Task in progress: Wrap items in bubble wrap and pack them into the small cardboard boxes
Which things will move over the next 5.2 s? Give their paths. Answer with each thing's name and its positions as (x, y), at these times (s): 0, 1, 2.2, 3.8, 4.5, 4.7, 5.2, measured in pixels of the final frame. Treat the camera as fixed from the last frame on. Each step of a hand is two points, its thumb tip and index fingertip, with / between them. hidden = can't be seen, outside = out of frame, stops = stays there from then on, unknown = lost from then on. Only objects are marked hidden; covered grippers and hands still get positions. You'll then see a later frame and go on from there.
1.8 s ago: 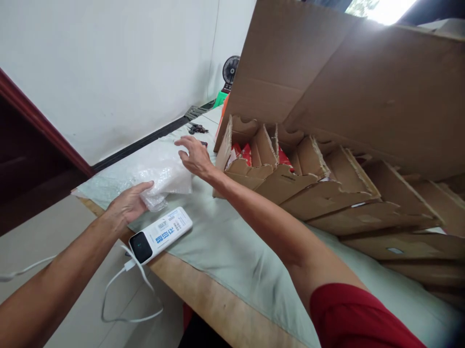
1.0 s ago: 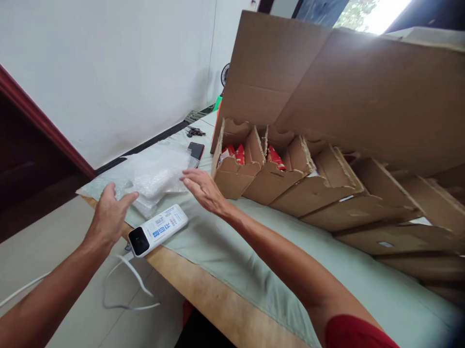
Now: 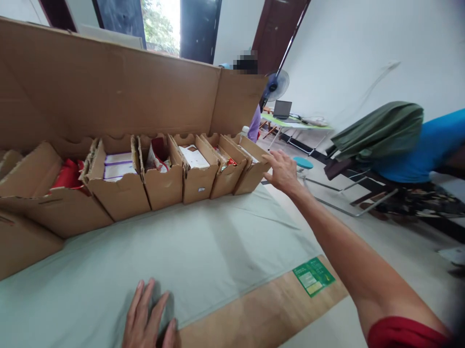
small cardboard box with Super Meal carton: (252, 164) (184, 212) (154, 208) (159, 201) stops
left hand: (163, 313)/(168, 291) (158, 304)/(156, 276) (128, 240)/(125, 240) (135, 272)/(126, 244) (120, 315)/(116, 280) (128, 308)/(119, 275) (85, 331)/(81, 291)
right hand: (263, 173)/(260, 161) (142, 206)/(140, 211) (207, 199)/(200, 192) (205, 224)/(202, 223) outside outside outside

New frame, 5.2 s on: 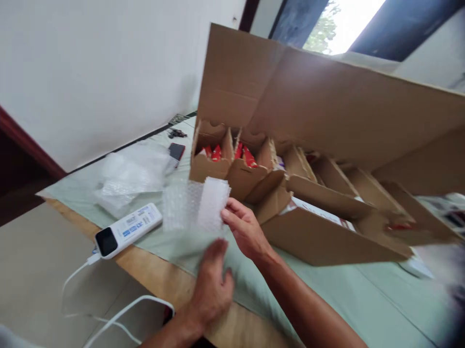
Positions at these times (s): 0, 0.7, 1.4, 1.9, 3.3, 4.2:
large bubble wrap sheet: (196, 205) (329, 312) outside (298, 290) outside (292, 314)
left hand: (229, 274)/(228, 244) (300, 311)/(290, 298) (285, 338)/(275, 323) (241, 258)/(226, 235) (237, 282)/(227, 268) (242, 288)/(234, 254)
right hand: (219, 210)/(212, 209) (371, 298)/(319, 267) (345, 306)/(319, 281) (357, 317)/(354, 298) outside (375, 341)/(362, 334)

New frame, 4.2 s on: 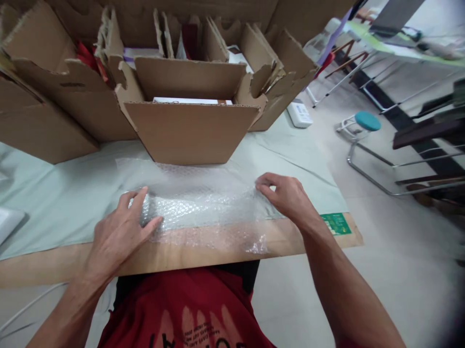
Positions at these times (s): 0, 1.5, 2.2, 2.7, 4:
large bubble wrap sheet: (196, 206) (186, 206) (189, 207) (194, 209) (195, 206)
left hand: (157, 212)/(145, 190) (177, 206)/(176, 186) (168, 243)/(169, 212) (143, 248)/(150, 217) (122, 200)/(121, 204)
right hand: (261, 185)/(256, 186) (186, 214)/(182, 191) (277, 229)/(256, 217) (277, 213)/(266, 214) (249, 197)/(250, 200)

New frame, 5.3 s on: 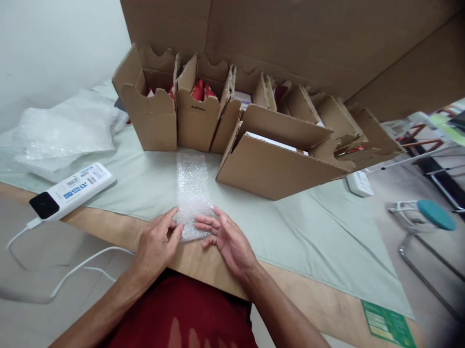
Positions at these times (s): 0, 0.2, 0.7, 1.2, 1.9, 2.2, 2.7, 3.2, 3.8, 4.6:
small cardboard box with Super Meal carton: (280, 157) (280, 157) (280, 157) (280, 157) (280, 157) (280, 157) (280, 157) (280, 157) (280, 157) (292, 160)
large bubble wrap sheet: (193, 195) (195, 195) (195, 198) (200, 202) (198, 205) (196, 218) (212, 239) (258, 239) outside (390, 145)
left hand: (180, 223)/(179, 209) (180, 220)/(178, 202) (188, 234)/(187, 213) (183, 220)/(184, 210) (184, 211)/(180, 200) (193, 226)/(188, 208) (214, 235)/(208, 214) (241, 245)/(253, 206) (270, 145)/(282, 127) (290, 156)/(272, 134)
right hand: (218, 212)/(208, 205) (211, 226)/(218, 202) (211, 234)/(201, 231) (210, 234)/(206, 222) (204, 230)/(199, 220) (208, 228)/(199, 221) (223, 234)/(221, 223) (277, 240)/(278, 237) outside (401, 157)/(373, 157)

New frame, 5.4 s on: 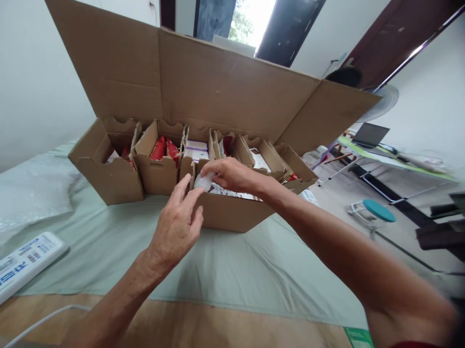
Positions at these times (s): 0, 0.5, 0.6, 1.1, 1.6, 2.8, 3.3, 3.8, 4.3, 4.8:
small cardboard box with Super Meal carton: (227, 201) (228, 200) (231, 201) (230, 202) (218, 232) (272, 252) (307, 274) (355, 253) (330, 216) (317, 187)
large bubble wrap sheet: (204, 183) (200, 187) (202, 186) (193, 207) (180, 234) (265, 288) (303, 320) hidden hidden hidden
left hand: (197, 205)/(205, 189) (199, 205)/(194, 184) (200, 208)/(200, 190) (205, 210)/(200, 195) (183, 260)/(175, 236) (230, 299)/(221, 260) (272, 342)/(261, 290) (329, 309)/(319, 258) (290, 287)/(294, 258) (281, 293)/(290, 277)
right hand: (214, 177)/(200, 181) (209, 187)/(193, 192) (216, 179)/(201, 181) (259, 219)/(261, 205) (258, 260)/(257, 244) (306, 297)/(308, 261) (286, 330)/(287, 306) (338, 286)/(341, 280) (333, 242)/(333, 229) (312, 205)/(315, 197)

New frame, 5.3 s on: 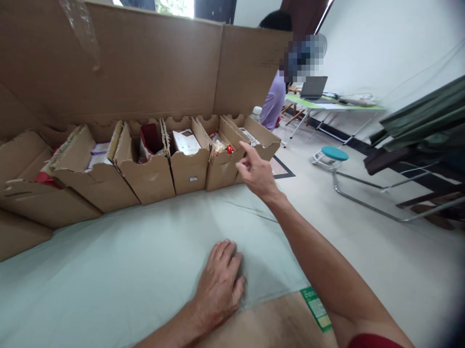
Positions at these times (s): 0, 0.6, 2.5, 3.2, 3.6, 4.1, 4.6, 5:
small cardboard box with red and clear snack packets: (222, 154) (278, 237) (150, 193) (126, 199) stops
small bubble wrap sheet: hidden hidden hidden outside outside (100, 295) (128, 303) (109, 318)
left hand: (236, 280)/(243, 258) (205, 254)/(188, 221) unknown
right hand: (241, 165)/(239, 148) (336, 282)/(330, 269) (172, 213)/(183, 207) outside outside (161, 265)/(171, 262) (182, 280)/(174, 277) (175, 294)/(168, 305)

